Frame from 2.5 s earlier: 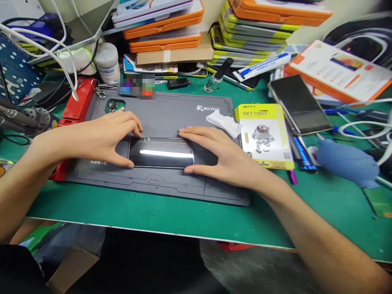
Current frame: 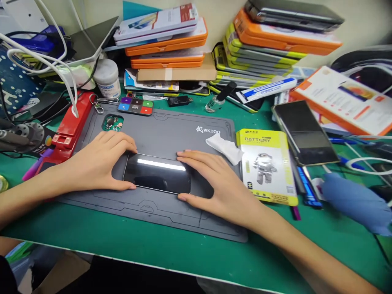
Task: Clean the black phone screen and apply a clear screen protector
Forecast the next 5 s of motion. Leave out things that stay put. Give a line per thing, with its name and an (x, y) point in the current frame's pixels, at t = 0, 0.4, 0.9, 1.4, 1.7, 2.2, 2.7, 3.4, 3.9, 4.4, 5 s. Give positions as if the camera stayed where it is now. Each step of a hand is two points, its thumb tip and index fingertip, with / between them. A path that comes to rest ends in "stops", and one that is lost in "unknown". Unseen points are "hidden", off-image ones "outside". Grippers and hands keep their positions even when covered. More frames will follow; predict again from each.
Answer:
left hand: (135, 187)/(135, 157) (132, 190)/(134, 159) (132, 185)/(138, 156) (132, 185)/(135, 155) (133, 190)/(136, 158) (133, 195)/(132, 162) (133, 196)/(131, 163) (111, 153)/(129, 155) (119, 162)/(129, 164) (118, 169)/(126, 174) (118, 182)/(117, 190)

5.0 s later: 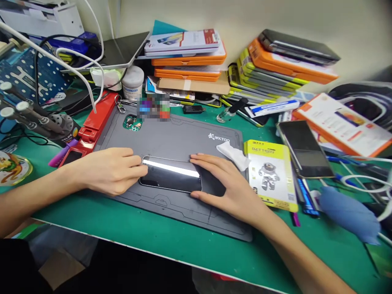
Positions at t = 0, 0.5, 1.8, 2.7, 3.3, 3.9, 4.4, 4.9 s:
clear screen protector: (170, 175) (174, 173) (179, 167) (176, 169) (176, 169) (178, 166) (178, 167) (177, 170)
left hand: (138, 174)/(133, 182) (133, 179)/(139, 187) (148, 182)/(148, 164) (150, 184)/(151, 165) (149, 183)/(152, 164) (147, 179)/(146, 164) (149, 180)/(148, 163) (146, 186)/(150, 160)
right hand: (190, 189)/(188, 162) (191, 188)/(189, 160) (193, 189)/(192, 157) (196, 189)/(194, 158) (195, 190)/(193, 157) (195, 190)/(194, 154) (195, 190)/(193, 155) (193, 190)/(191, 158)

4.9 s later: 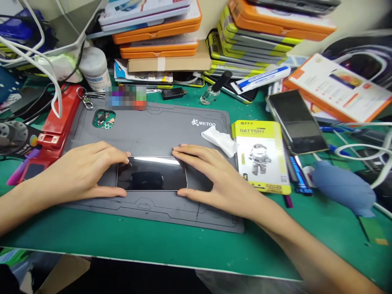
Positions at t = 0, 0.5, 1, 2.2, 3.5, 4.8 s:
clear screen protector: (151, 173) (148, 178) (141, 180) stops
white cleaning cloth: (219, 140) (219, 140) (207, 142) (194, 151) (120, 184) (124, 186)
left hand: (124, 193)/(126, 163) (126, 197)/(124, 160) (117, 175)/(124, 164) (124, 172)/(120, 162) (122, 150)/(126, 158) (120, 146)/(126, 155)
right hand: (177, 188)/(170, 154) (188, 179)/(179, 150) (206, 150)/(206, 141) (201, 154)/(194, 153) (127, 190)/(124, 188) (134, 209)/(123, 194)

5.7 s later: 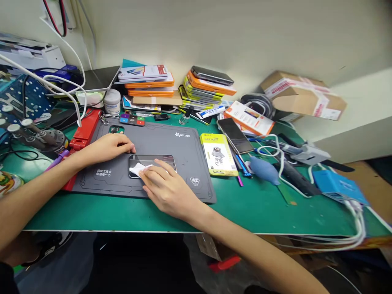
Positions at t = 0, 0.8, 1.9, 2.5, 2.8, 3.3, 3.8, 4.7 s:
white cleaning cloth: (139, 170) (152, 168) (169, 164) (172, 167) (164, 160) (154, 165) (160, 167) (170, 167)
right hand: (147, 186)/(140, 176) (161, 183)/(150, 173) (176, 178)/(165, 167) (180, 182)/(169, 171) (170, 177)/(161, 166) (165, 179)/(156, 169) (168, 180)/(158, 170) (177, 180)/(166, 171)

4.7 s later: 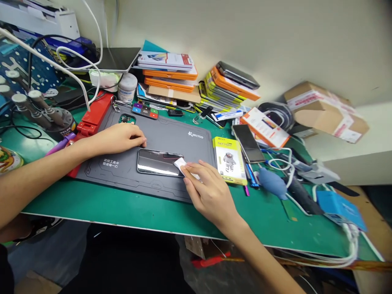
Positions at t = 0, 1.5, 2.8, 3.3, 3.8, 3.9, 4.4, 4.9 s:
white cleaning cloth: (181, 164) (180, 154) hidden (206, 147) stops
left hand: (145, 141)/(143, 148) (145, 145)/(139, 147) (146, 166)/(151, 153) (150, 169)/(155, 153) (152, 169)/(163, 163) (152, 169)/(165, 165) (155, 170)/(164, 164) (160, 172)/(166, 163)
right hand: (186, 179)/(176, 168) (186, 165)/(175, 155) (195, 150)/(187, 147) (195, 171)/(184, 168) (195, 175)/(182, 171) (195, 175)/(183, 171) (193, 177)/(180, 173) (194, 174)/(183, 171)

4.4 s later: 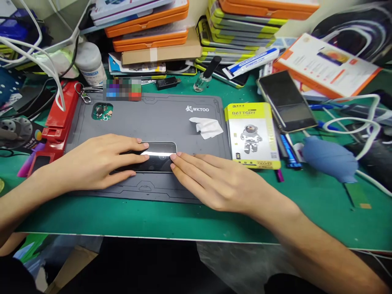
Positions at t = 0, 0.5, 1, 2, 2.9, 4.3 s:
white cleaning cloth: (206, 127) (206, 127) (206, 127) (206, 127) (203, 128) (167, 147)
right hand: (186, 174)/(168, 171) (186, 172)/(173, 168) (185, 170)/(175, 166) (187, 170)/(175, 167) (208, 128)/(203, 123) (172, 160)/(164, 164)

